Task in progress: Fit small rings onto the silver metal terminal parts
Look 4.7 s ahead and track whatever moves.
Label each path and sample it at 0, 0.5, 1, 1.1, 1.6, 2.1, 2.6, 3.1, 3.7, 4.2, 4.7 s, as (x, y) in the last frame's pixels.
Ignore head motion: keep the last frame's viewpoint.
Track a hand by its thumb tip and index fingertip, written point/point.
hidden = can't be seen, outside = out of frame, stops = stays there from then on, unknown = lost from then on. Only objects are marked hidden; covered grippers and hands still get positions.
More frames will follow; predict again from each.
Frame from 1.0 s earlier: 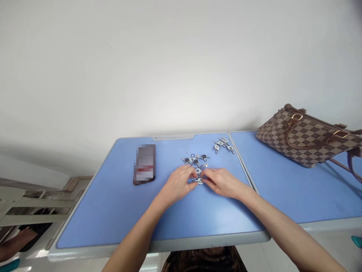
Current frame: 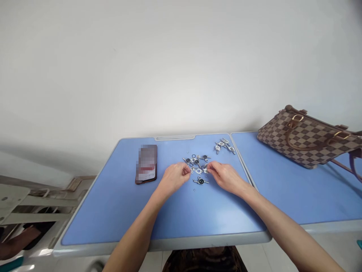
left hand: (187, 174)/(190, 175) (190, 175)/(194, 176) (198, 178)/(199, 179) (196, 175)/(199, 175) (204, 177)/(205, 169) (207, 179)/(207, 173) (206, 176)/(202, 170) (205, 173)/(203, 173) (200, 166)/(199, 166) (204, 171)/(204, 173) (204, 171)/(202, 174)
right hand: (210, 169)/(208, 171) (215, 167)/(214, 169) (212, 171)/(210, 166) (213, 170)/(211, 170) (209, 165)/(210, 170) (206, 170)/(208, 173) (206, 178)/(201, 170) (205, 176)/(201, 170) (212, 168)/(209, 169) (206, 176)/(202, 170) (207, 175)/(204, 177)

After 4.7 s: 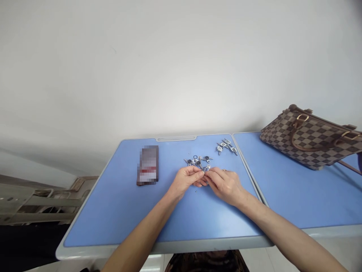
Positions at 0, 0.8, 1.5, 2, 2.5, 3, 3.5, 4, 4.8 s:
silver terminal with black round center: (204, 183) (204, 183) (205, 180) (205, 173) stops
silver terminal with metal cover: (219, 149) (219, 149) (219, 149) (219, 149) (219, 149) (219, 149) (225, 155) (208, 193) (203, 188)
left hand: (206, 172)/(204, 176) (198, 173)/(202, 175) (198, 176)/(196, 164) (198, 196)/(192, 158) (199, 179)/(194, 155) (195, 164)/(191, 152) (189, 161)/(190, 154) (192, 184)/(188, 186) (203, 194)/(206, 185)
right hand: (209, 176)/(206, 178) (214, 171)/(215, 175) (211, 179)/(211, 181) (213, 174)/(213, 175) (213, 172)/(213, 173) (224, 157)/(221, 154) (227, 158)/(222, 153) (213, 195)/(208, 196) (217, 170)/(211, 172)

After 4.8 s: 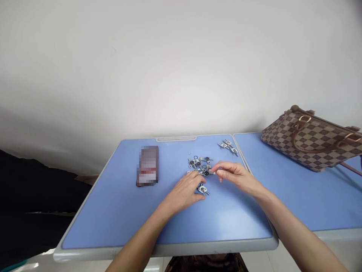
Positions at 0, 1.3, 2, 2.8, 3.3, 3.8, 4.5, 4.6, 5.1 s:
right hand: (217, 171)/(212, 173) (211, 177)/(207, 178) (210, 181)/(206, 181) (210, 178)/(206, 179) (210, 180)/(202, 178) (207, 179)/(204, 172) (209, 179)/(198, 170) (209, 182)/(197, 174) (210, 183)/(198, 178)

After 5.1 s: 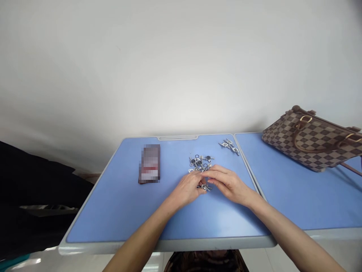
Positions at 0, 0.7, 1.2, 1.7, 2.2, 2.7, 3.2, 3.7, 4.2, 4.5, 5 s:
right hand: (211, 181)/(200, 176) (208, 177)/(209, 167) (211, 176)/(203, 173) (210, 177)/(201, 168) (210, 177)/(201, 165) (213, 175)/(206, 168) (211, 176)/(204, 170) (213, 172)/(205, 169) (212, 173)/(203, 163) (212, 173)/(203, 166) (213, 174)/(206, 164)

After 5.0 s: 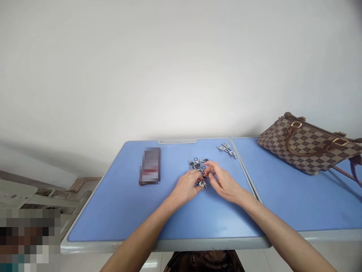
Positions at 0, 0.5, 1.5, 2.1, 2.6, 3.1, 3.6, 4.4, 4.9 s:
left hand: (201, 187)/(203, 184) (202, 186)/(202, 184) (201, 186)/(202, 184) (207, 191)/(201, 184) (200, 187)/(213, 188) (207, 192)/(205, 184) (204, 188)/(204, 185) stops
right hand: (210, 175)/(204, 165) (208, 181)/(206, 183) (209, 182)/(206, 184) (210, 180)/(209, 181) (218, 170)/(212, 170) (214, 170)/(210, 175) (212, 173)/(207, 177) (209, 177)/(205, 173) (212, 175)/(203, 162)

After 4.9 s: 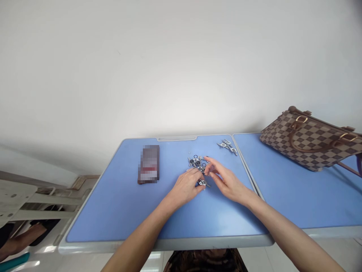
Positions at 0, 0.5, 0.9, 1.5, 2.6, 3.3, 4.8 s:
left hand: (204, 186)/(204, 183) (204, 186)/(204, 182) (204, 185)/(204, 183) (204, 185)/(204, 183) (203, 186)/(205, 181) (203, 186)/(203, 184) (196, 175)/(197, 172)
right hand: (212, 173)/(203, 159) (210, 174)/(204, 168) (209, 176)/(199, 163) (209, 176)/(202, 167) (211, 174)/(203, 169) (209, 181)/(207, 183) (211, 182)/(212, 185)

